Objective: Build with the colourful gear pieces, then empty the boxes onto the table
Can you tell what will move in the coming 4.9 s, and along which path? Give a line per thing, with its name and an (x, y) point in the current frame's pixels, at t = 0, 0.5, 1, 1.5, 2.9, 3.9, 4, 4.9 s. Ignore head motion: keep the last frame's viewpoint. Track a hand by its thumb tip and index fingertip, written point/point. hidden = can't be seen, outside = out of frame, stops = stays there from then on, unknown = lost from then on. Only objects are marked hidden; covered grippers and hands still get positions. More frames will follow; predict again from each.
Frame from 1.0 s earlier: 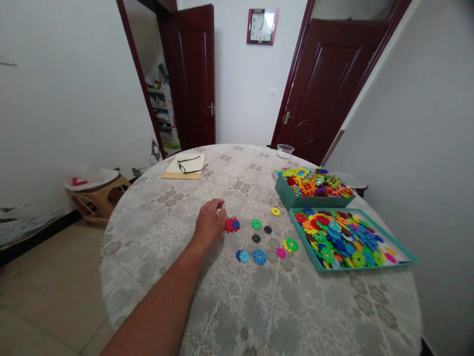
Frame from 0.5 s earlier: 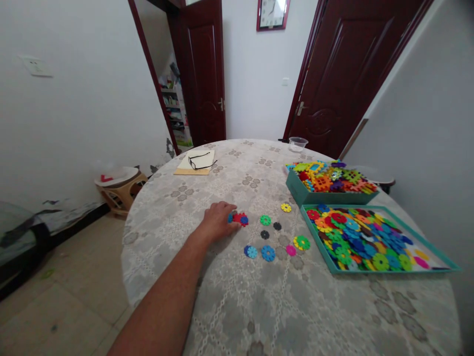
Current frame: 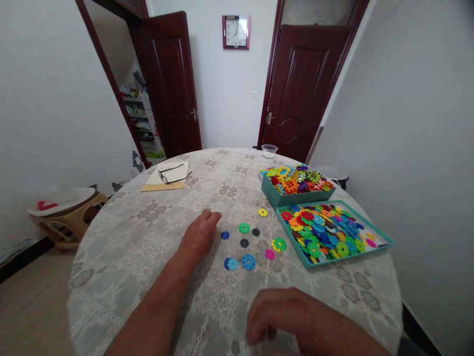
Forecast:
red square gear piece: (229, 234) (246, 237) (292, 180) (289, 187) stops
light blue round gear: (233, 264) (233, 264) (233, 264) (233, 264) (230, 258) (235, 268) (235, 269) (232, 238)
stacked green and yellow round gears: (278, 244) (278, 244) (278, 244) (278, 244) hidden (275, 239) (277, 234) (255, 258)
left hand: (214, 228)/(221, 221) (245, 238)/(243, 231) (227, 222)/(228, 218) (222, 221)/(224, 218) (228, 255)/(231, 248) (228, 274)/(231, 266) (228, 273)/(231, 267) (234, 243)/(235, 243)

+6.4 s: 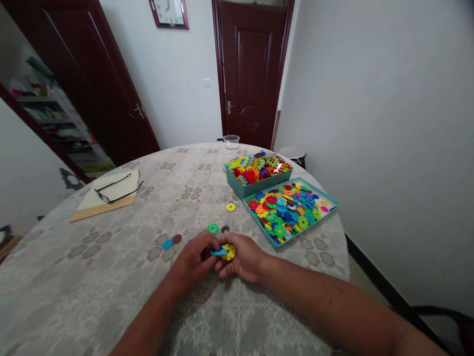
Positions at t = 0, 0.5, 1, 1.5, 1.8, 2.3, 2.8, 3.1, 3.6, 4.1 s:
light blue round gear: (218, 252) (223, 249) (264, 203) hidden hidden hidden hidden hidden hidden hidden
blue round gear: (223, 248) (225, 250) (264, 204) hidden hidden hidden hidden hidden hidden hidden
small light blue round gear: (167, 244) (167, 244) (167, 244) (167, 244) (167, 243) (174, 240) (182, 244) (187, 246) (195, 249) (190, 253)
left hand: (217, 255)/(218, 253) (218, 253)/(220, 246) (185, 231)/(184, 229) (164, 251)/(161, 239) (175, 245)/(170, 241) (181, 245)/(177, 237) (188, 243)/(175, 241) (201, 253)/(196, 243) (198, 257)/(193, 245) (195, 259)/(196, 254)
right hand: (223, 233)/(211, 246) (225, 233)/(217, 240) (260, 204)/(255, 193) (275, 198)/(269, 190) (233, 255)/(218, 248) (229, 299)/(214, 304) (231, 308)/(222, 304) (230, 306)/(221, 302) (227, 280)/(223, 283) (230, 240)/(223, 232)

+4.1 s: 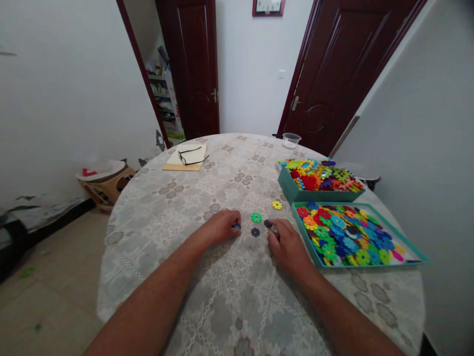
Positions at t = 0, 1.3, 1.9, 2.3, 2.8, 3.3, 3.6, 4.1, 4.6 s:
small light blue round gear: (236, 226) (248, 231) (248, 230) (253, 227) (263, 228) hidden hidden hidden hidden
small black round gear: (268, 223) (286, 233) (278, 237) hidden hidden hidden hidden hidden hidden
small pink round gear: (281, 246) (281, 246) (270, 241) hidden hidden hidden hidden hidden hidden
left hand: (238, 233)/(239, 229) (249, 236)/(257, 232) (250, 236)/(257, 236) (255, 233)/(256, 231) (258, 240)/(255, 235) (255, 236)/(258, 233) (253, 235)/(256, 230) (254, 234)/(253, 234) (251, 224)/(256, 216)
right hand: (273, 233)/(267, 222) (287, 234)/(282, 229) (273, 241)/(270, 237) (258, 239)/(252, 230) (267, 236)/(263, 235) (344, 215)/(341, 208) (293, 220)/(285, 217) (261, 235)/(257, 230) (329, 211)/(323, 206)

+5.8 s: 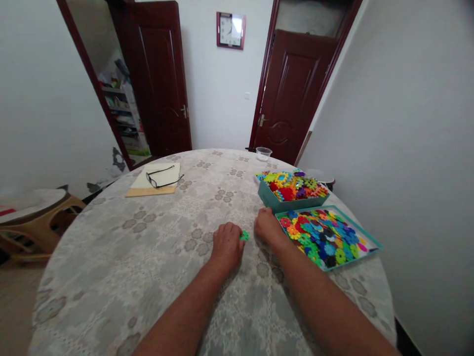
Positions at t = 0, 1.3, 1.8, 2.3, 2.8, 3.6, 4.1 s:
yellow round gear: hidden (257, 219) (257, 230) (255, 232) hidden hidden hidden
left hand: (241, 241)/(240, 236) (241, 238)/(241, 229) (242, 237)/(248, 230) (246, 228)/(248, 229) (250, 233)/(249, 234) stops
right hand: (256, 222)/(255, 215) (258, 224)/(259, 217) (255, 235)/(251, 232) (254, 233)/(251, 233) (314, 214)/(311, 209) (304, 269)/(297, 264) (302, 267)/(294, 266)

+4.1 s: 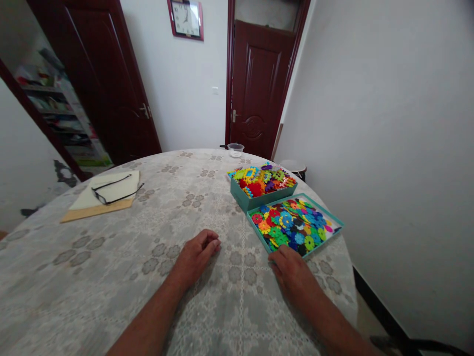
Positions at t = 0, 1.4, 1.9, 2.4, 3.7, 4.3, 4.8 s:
deep teal box: (263, 188) (265, 190) (267, 191) hidden (262, 182) (255, 190) (247, 198)
left hand: (219, 240)/(219, 242) (216, 239)/(217, 245) (213, 242)/(216, 247) (207, 234)/(202, 221) (207, 234)/(187, 212) (224, 250)/(210, 218) (220, 244)/(205, 211)
right hand: (276, 264)/(269, 265) (295, 184)/(295, 185) (290, 184)/(289, 185) unknown

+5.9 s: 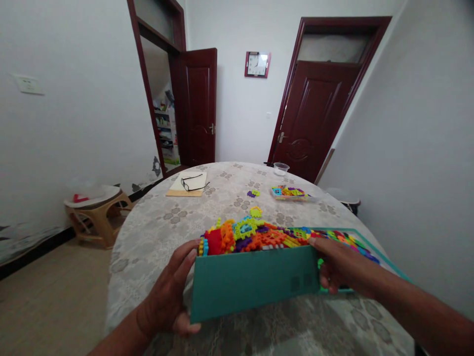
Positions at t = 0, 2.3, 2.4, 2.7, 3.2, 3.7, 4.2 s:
deep teal box: (258, 272) (253, 196) (253, 195) (262, 198) (302, 201) (320, 213) (346, 202)
left hand: (199, 328)/(195, 257) (215, 168)/(222, 181) (217, 168)/(223, 181) (234, 179)/(219, 162) (296, 243)/(313, 200) (282, 243)/(300, 233) (231, 227)/(237, 209)

